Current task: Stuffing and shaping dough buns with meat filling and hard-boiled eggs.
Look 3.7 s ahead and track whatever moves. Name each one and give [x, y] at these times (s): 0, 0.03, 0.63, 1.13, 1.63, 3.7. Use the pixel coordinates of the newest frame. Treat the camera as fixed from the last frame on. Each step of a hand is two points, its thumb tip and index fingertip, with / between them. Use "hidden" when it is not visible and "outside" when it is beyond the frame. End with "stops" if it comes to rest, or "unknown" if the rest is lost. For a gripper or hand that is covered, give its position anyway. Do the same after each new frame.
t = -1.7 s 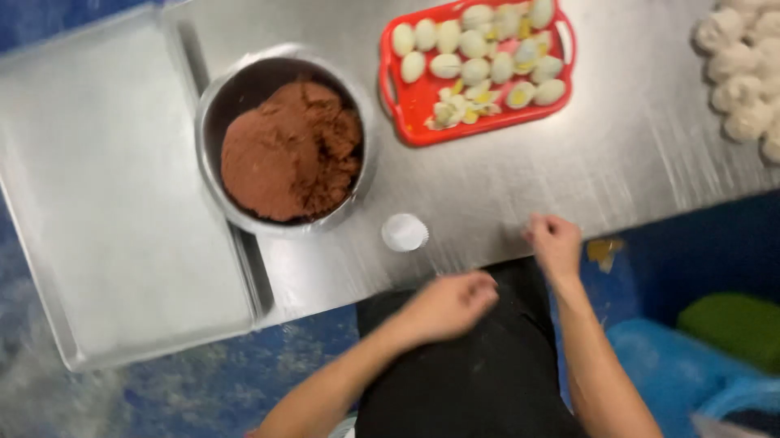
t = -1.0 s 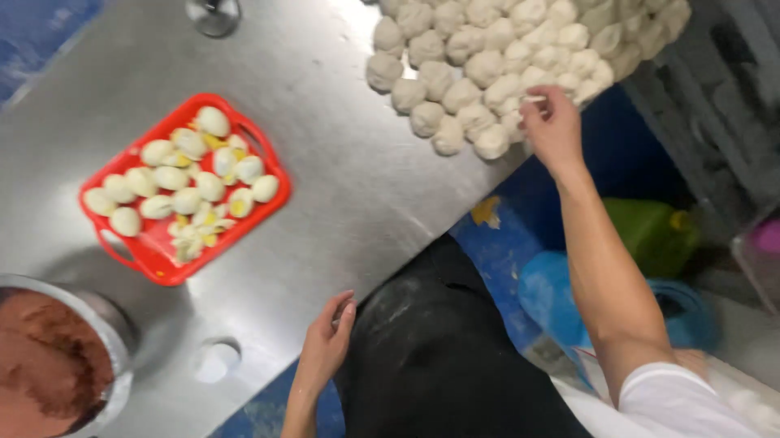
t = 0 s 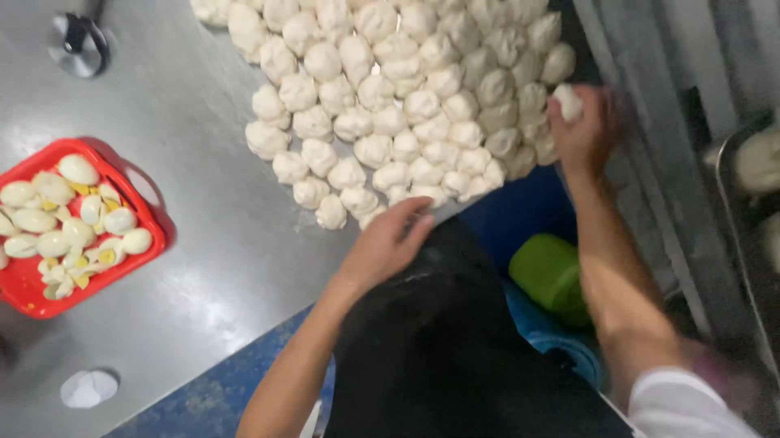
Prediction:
clump of dough balls: [567, 103] [568, 111] [368, 214] [247, 315] [237, 199] [237, 199]
clump of dough balls: hidden hidden [566, 20] [381, 95] [199, 247] [219, 209]
left hand: [430, 221]/[428, 202] [444, 209]/[442, 188] [341, 204]/[363, 187] [236, 306]/[248, 288] [198, 239]/[196, 233] [269, 263]/[285, 256]
right hand: [551, 103]/[574, 95] [552, 107]/[576, 98] [569, 14]/[581, 7] [400, 80]/[417, 51] [340, 236]/[338, 223] [357, 77]/[389, 40]

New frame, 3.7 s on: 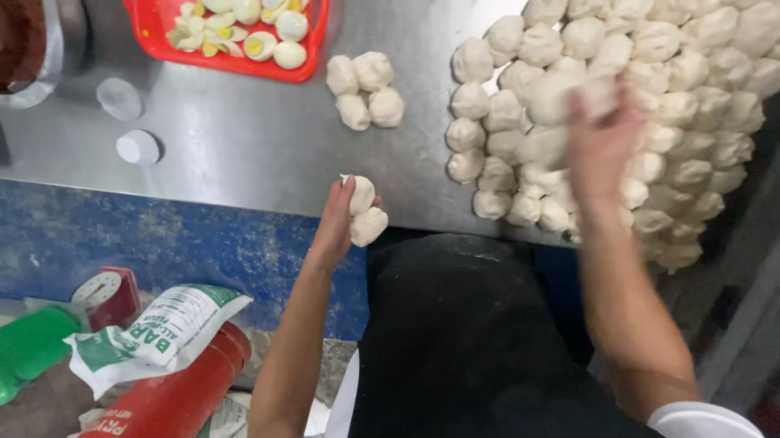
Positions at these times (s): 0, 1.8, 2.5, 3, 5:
clump of dough balls: [362, 209] [397, 159] stops
clump of dough balls: [563, 112] [364, 161] stops
clump of dough balls: hidden hidden [502, 151] [361, 192] [365, 212]
clump of dough balls: hidden hidden hidden [686, 53] [400, 206]
left hand: [349, 177]/[361, 180] [614, 88]/[613, 57] [519, 135]/[513, 130] [357, 175]/[359, 172] outside

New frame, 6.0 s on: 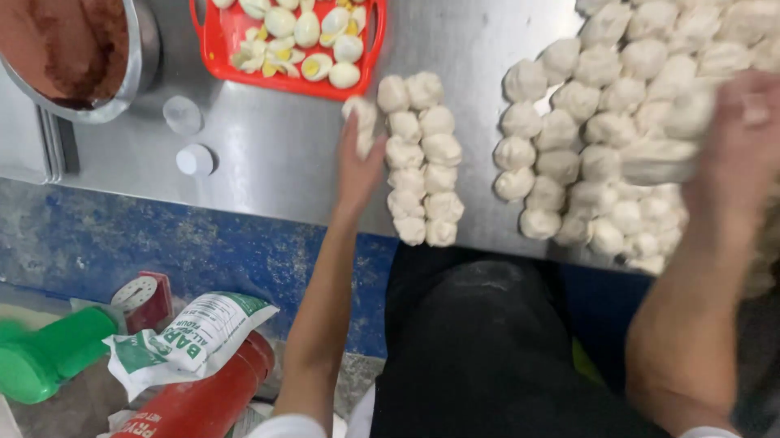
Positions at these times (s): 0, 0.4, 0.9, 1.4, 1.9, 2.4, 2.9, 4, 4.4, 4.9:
clump of dough balls: [361, 123] [394, 108] stops
clump of dough balls: [676, 134] [398, 225] [361, 182] [402, 173] stops
clump of dough balls: hidden hidden hidden outside [617, 175] [408, 196] [386, 216] stops
clump of dough balls: hidden hidden hidden hidden [767, 116] [621, 171] [468, 228] [399, 135] stops
clump of dough balls: hidden hidden hidden hidden hidden hidden hidden outside [751, 235] [437, 218]
left hand: [383, 137]/[355, 107] [390, 204]/[405, 189] [375, 194]/[361, 162] [637, 161]/[648, 132] [620, 152]/[609, 139] [419, 216]/[392, 186] [423, 236]/[400, 191] [670, 247]/[676, 219] outside [428, 197]/[449, 191]
right hand: [683, 103]/[692, 95] [394, 226]/[404, 194] [593, 185]/[623, 149] outside [763, 112]/outside [753, 131]/[775, 123] [473, 228]/[491, 207] outside outside outside

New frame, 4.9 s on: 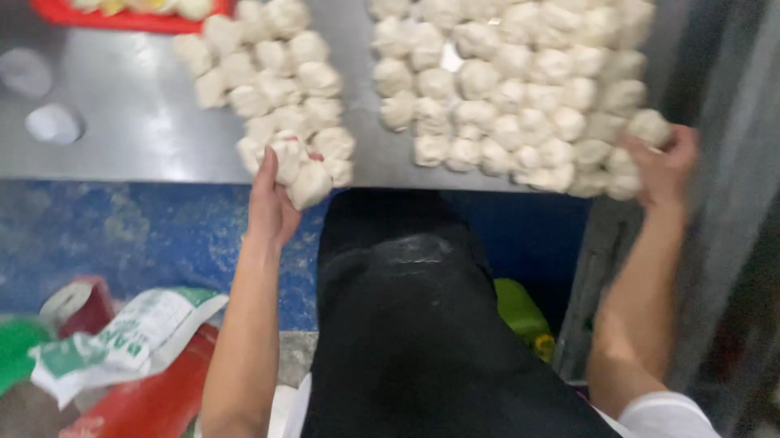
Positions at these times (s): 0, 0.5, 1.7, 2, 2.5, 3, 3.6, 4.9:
clump of dough balls: [300, 170] [201, 85] [129, 96] [109, 99] stops
clump of dough balls: [640, 146] hidden hidden [114, 159] stops
round dough wrapper: hidden hidden outside outside outside [10, 186] outside outside
left hand: [270, 147]/[298, 139] [220, 96]/[189, 79] outside outside outside [4, 184]/[24, 183] outside outside

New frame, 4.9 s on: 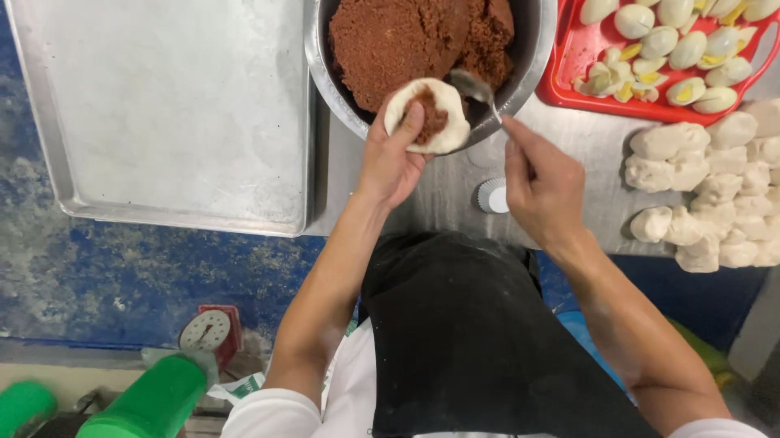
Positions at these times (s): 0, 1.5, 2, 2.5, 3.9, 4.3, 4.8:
round dough wrapper: [427, 116] [491, 193] [465, 187] [478, 176] [540, 184] [542, 165] [538, 182]
metal spoon: [485, 97] [568, 99] stops
sliced hard-boiled egg: hidden hidden [508, 186] [508, 170] hidden hidden hidden
left hand: [413, 107]/[421, 85] [475, 186]/[495, 164] [470, 191]/[473, 166] [487, 179]/[490, 158] [540, 192]/[554, 159] [544, 187]/[553, 135] [541, 203]/[555, 157]
right hand: [509, 142]/[506, 116] [606, 12]/[606, 24] [500, 200]/[507, 177] [512, 172]/[514, 157] [567, 184]/[581, 174] [566, 198]/[573, 186] [574, 193]/[585, 187]

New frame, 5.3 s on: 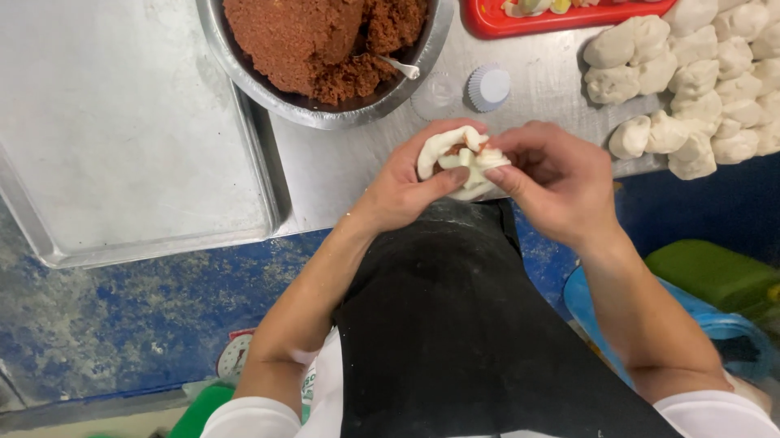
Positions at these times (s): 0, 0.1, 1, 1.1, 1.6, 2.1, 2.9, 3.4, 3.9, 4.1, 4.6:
round dough wrapper: [461, 161] [459, 161] [483, 171] [484, 172] [504, 160] [445, 143] [450, 170] [453, 192] [499, 156] [509, 147] [507, 158]
left hand: [465, 175]/[478, 129] [466, 174]/[482, 131] [484, 184]/[508, 141] [491, 186]/[511, 143] [508, 164]/[527, 133] [427, 144]/[455, 106] [454, 171]/[468, 142] [459, 188]/[481, 171] [482, 169]/[495, 133] [499, 159]/[502, 118] [504, 169]/[491, 125]
right hand: [490, 173]/[495, 144] [484, 172]/[487, 151] [506, 163]/[510, 152] [510, 160]/[515, 151] [527, 155]/[533, 144] [454, 166]/[454, 148] [485, 174]/[484, 146] [472, 201]/[470, 183] [521, 174]/[522, 157] [529, 173]/[540, 154] [523, 170]/[528, 146]

